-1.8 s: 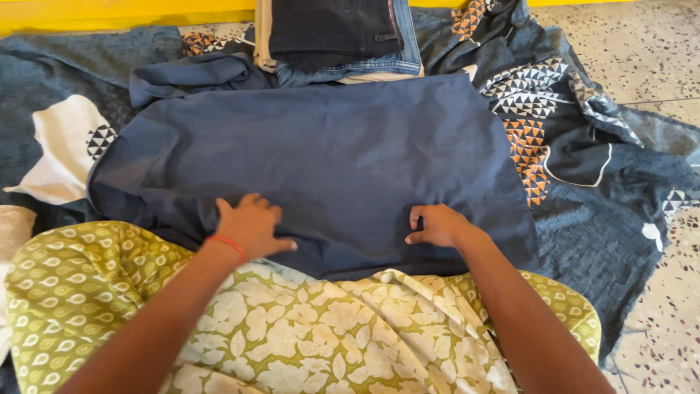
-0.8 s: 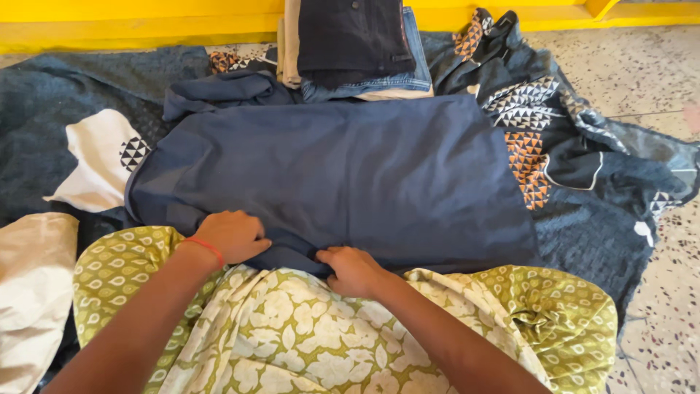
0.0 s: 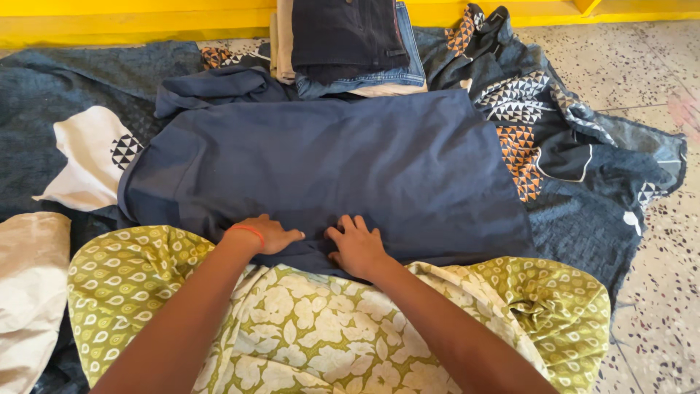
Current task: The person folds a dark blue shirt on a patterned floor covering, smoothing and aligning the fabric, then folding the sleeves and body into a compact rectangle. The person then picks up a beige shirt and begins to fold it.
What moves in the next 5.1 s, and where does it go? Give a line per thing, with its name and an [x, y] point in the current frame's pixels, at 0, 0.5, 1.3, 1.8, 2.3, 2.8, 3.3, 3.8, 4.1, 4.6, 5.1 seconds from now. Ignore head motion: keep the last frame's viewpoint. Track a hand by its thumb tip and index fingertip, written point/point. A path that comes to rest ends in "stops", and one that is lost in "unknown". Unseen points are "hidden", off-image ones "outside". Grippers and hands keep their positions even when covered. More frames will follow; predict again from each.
left hand: [302, 234]/[280, 233] [292, 243]/[281, 229] [360, 176]/[339, 137] [365, 132]/[340, 104] [367, 131]/[342, 105] [367, 130]/[342, 104] [391, 179]/[380, 151] [391, 181]/[380, 152] [392, 181]/[381, 152] [395, 182]/[383, 153] [356, 207]/[356, 179]
right hand: [332, 259]/[328, 237] [436, 261]/[444, 249] [460, 164]/[480, 146] [431, 147]/[448, 123] [387, 133]/[396, 108] [404, 175]/[410, 146] [408, 176]/[417, 149] [472, 178]/[487, 156] [459, 228]/[461, 239] [442, 213]/[446, 219] [435, 221]/[437, 224]

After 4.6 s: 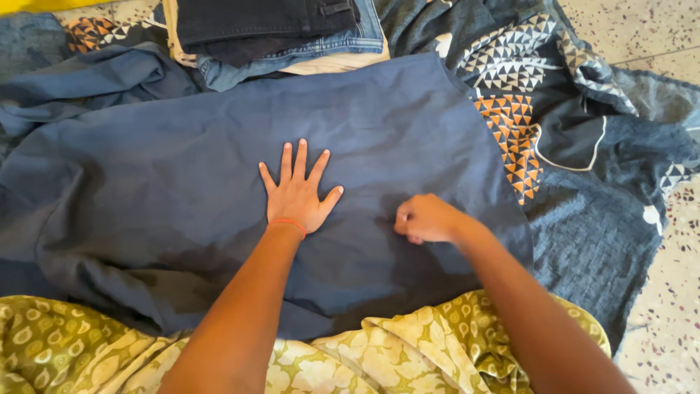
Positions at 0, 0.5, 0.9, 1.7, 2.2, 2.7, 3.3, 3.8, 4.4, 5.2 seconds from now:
dark blue long-sleeved shirt: [257, 192] [264, 199] [273, 197] [237, 211] [182, 237] [186, 231] [161, 247] [134, 262] [192, 228] [218, 217]
left hand: [341, 190]/[325, 151] [288, 233]/[288, 192] [38, 227]/[26, 224] [47, 235]/[38, 229] outside outside outside outside [29, 220]/outside [109, 217]/[99, 176]
right hand: [402, 225]/[408, 231] [396, 232]/[399, 233] [408, 223]/[408, 226] [15, 312]/[20, 284] outside outside outside outside outside [138, 175]/[132, 139]

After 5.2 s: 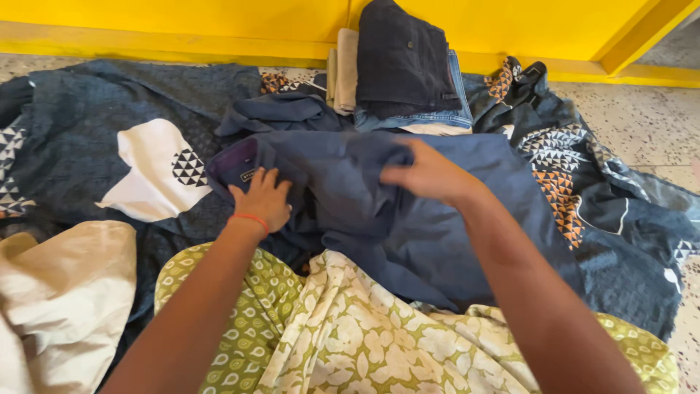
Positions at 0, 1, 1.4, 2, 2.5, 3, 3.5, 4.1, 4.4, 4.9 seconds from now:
dark blue long-sleeved shirt: [388, 213] [373, 210] [374, 210] [373, 207] [368, 209] [364, 209] [367, 210] [361, 214] [361, 212] [354, 210]
left hand: [290, 208]/[289, 180] [269, 213]/[269, 183] [280, 218]/[275, 195] [269, 198]/[260, 199] [293, 218]/[289, 207] [293, 233]/[291, 205] [292, 231]/[291, 203] [288, 214]/[286, 208] [285, 219]/[284, 213] [281, 219]/[281, 212]
right hand: [384, 169]/[376, 150] [426, 161]/[432, 153] [457, 169]/[452, 182] [378, 233]/[381, 218] [410, 195]/[433, 202] [481, 152]/[480, 145] [433, 183]/[477, 176] [501, 207]/[512, 200] [480, 205]/[477, 211] [536, 166]/[533, 168]

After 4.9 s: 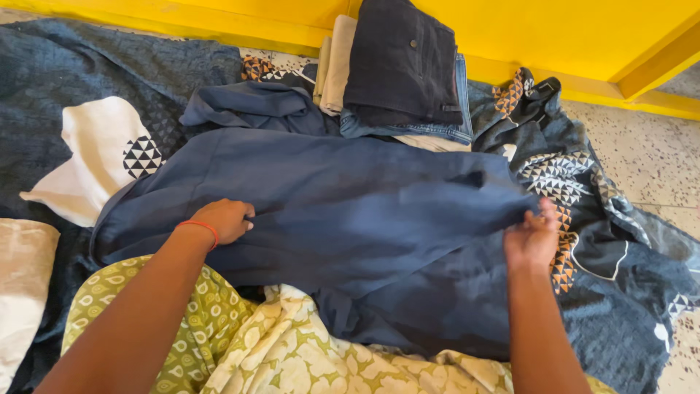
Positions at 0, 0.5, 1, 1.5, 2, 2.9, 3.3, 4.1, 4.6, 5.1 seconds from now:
dark blue long-sleeved shirt: [334, 224] [337, 224] [341, 230] stops
left hand: [249, 227]/[251, 217] [248, 223]/[250, 215] [253, 229]/[251, 211] [226, 222]/[241, 209] [249, 229]/[257, 224] [244, 270]/[251, 230] [249, 263]/[255, 236] [259, 255]/[265, 226] [388, 231]/[387, 202] [389, 232]/[388, 203]
right hand: [545, 200]/[540, 200] [563, 174]/[601, 142] [354, 288]/[356, 264] [350, 326]/[333, 307] [337, 302]/[333, 298] [378, 326]/[389, 258] [299, 267]/[306, 233] [379, 262]/[396, 229] [391, 286]/[393, 254] [447, 222]/[458, 197]

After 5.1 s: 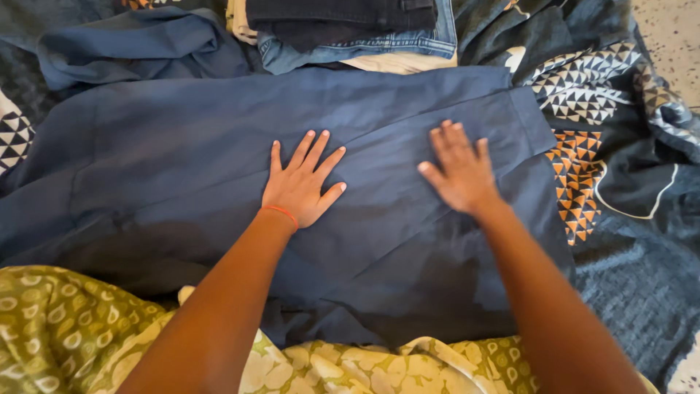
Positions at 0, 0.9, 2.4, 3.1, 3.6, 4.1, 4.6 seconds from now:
dark blue long-sleeved shirt: [290, 195] [286, 193] [290, 183] [290, 192] [274, 194] [256, 195] [288, 196]
left hand: [342, 188]/[340, 149] [343, 187]/[342, 146] [64, 17]/[49, 13] [263, 190]/[260, 170] [288, 175]/[303, 150] [194, 141]/[198, 97] [235, 161]/[222, 159]
right hand: [422, 166]/[438, 130] [442, 147]/[464, 110] [342, 160]/[344, 129] [346, 160]/[349, 129] [333, 167]/[306, 167] [333, 233]/[331, 209] [382, 208]/[405, 189]

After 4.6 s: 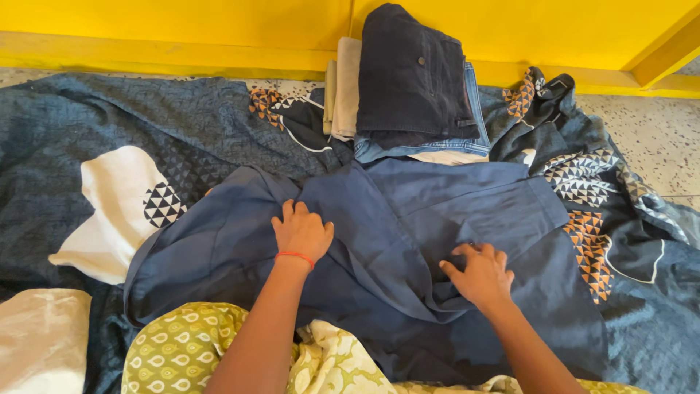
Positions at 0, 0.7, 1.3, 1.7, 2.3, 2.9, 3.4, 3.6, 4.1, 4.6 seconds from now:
left hand: [327, 228]/[314, 226] [322, 241]/[328, 210] [323, 248]/[328, 240] [323, 248]/[325, 244] [321, 250]/[323, 245] [323, 252]/[324, 245] [322, 251]/[324, 243] [320, 254]/[322, 247] [314, 217]/[310, 210] [274, 185]/[260, 177]
right hand: [444, 268]/[459, 253] [498, 264]/[521, 250] [472, 288]/[473, 261] [491, 306]/[493, 285] [515, 298]/[516, 292] [532, 298]/[543, 299] [555, 291]/[560, 296] [538, 323]/[541, 307] [361, 200]/[383, 186] [342, 147]/[343, 159]

